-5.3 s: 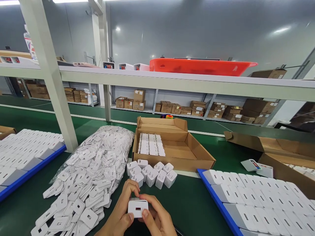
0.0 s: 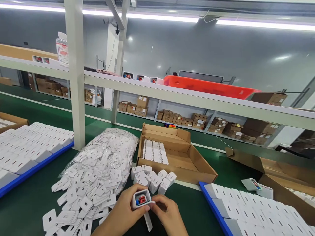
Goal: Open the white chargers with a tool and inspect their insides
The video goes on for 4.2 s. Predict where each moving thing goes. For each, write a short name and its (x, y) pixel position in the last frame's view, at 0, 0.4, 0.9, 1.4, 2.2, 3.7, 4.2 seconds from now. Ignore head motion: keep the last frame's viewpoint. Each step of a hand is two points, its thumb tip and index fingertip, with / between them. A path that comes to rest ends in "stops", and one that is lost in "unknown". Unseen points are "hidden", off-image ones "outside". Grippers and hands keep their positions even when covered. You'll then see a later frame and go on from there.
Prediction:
white charger: (141, 199) (145, 213) hidden hidden (148, 217) (145, 223) (152, 220)
white slotted charger cover: (148, 222) (152, 224) (154, 224) (156, 224) (162, 221) (148, 218) (153, 221)
left hand: (147, 205)/(148, 194) (136, 214)/(153, 204) unknown
right hand: (149, 201)/(148, 206) (151, 204)/(150, 218) unknown

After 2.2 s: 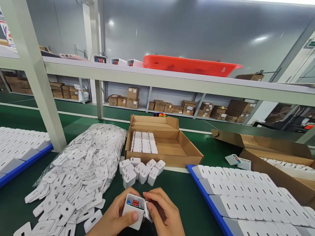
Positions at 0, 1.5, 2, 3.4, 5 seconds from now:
white charger: (133, 210) (129, 216) (137, 212) outside outside
white slotted charger cover: (148, 211) (133, 210) (138, 213) outside outside
left hand: (140, 214)/(140, 205) (132, 200)/(132, 202) (139, 204)/(140, 202) unknown
right hand: (149, 200)/(141, 197) (136, 220)/(129, 214) (137, 218)/(132, 204) outside unknown

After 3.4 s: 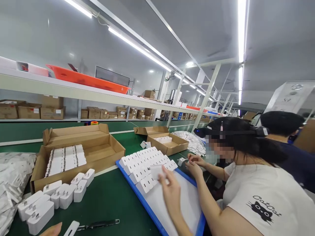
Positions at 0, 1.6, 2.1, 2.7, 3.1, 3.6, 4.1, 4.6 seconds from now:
white charger: (157, 172) (171, 163) (171, 163) (171, 163) hidden hidden hidden hidden
white charger: (80, 190) (80, 190) (80, 190) (80, 190) (80, 191) (41, 222) (54, 227) (63, 232)
white slotted charger cover: (162, 172) (172, 163) (172, 163) (172, 163) hidden hidden hidden hidden

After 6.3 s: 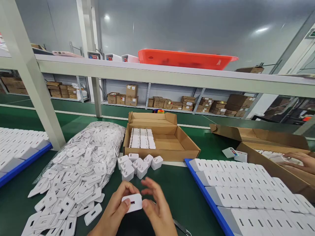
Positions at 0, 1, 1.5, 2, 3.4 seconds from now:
white charger: (131, 202) (137, 196) (142, 197) (129, 180) (133, 191)
white slotted charger cover: (132, 203) (137, 198) (142, 199) (129, 182) (138, 198)
black metal tweezers: (180, 227) (180, 227) (180, 227) (157, 204) (141, 201)
left hand: (131, 193)/(135, 196) (137, 192)/(141, 190) (141, 198)/(144, 189) (128, 182)/(128, 173) (133, 194)/(135, 181)
right hand: (143, 199)/(139, 182) (142, 198)/(138, 189) (146, 194)/(141, 192) (162, 202)/(159, 206) (152, 209)/(141, 210)

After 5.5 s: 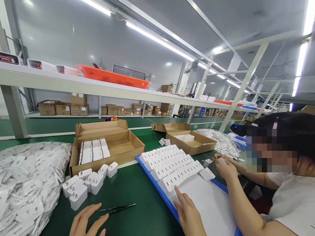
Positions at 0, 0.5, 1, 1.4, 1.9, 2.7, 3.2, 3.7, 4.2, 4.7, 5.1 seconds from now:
white charger: (112, 170) (112, 170) (112, 170) (113, 167) (65, 210) (76, 207) (89, 222) (91, 226) (87, 216) (87, 221) (77, 220)
white slotted charger cover: hidden hidden hidden hidden hidden (97, 200) (99, 198) (102, 196) (105, 193) (89, 211) (80, 212)
right hand: (176, 200)/(173, 186) (172, 195)/(174, 177) (151, 180)/(155, 167) (116, 168)/(112, 163) (74, 199)/(56, 221) (92, 203)/(92, 207) (88, 223)/(96, 226) (96, 225)/(100, 228) (104, 191)/(102, 195) (96, 206)/(87, 209) (84, 232)/(70, 217)

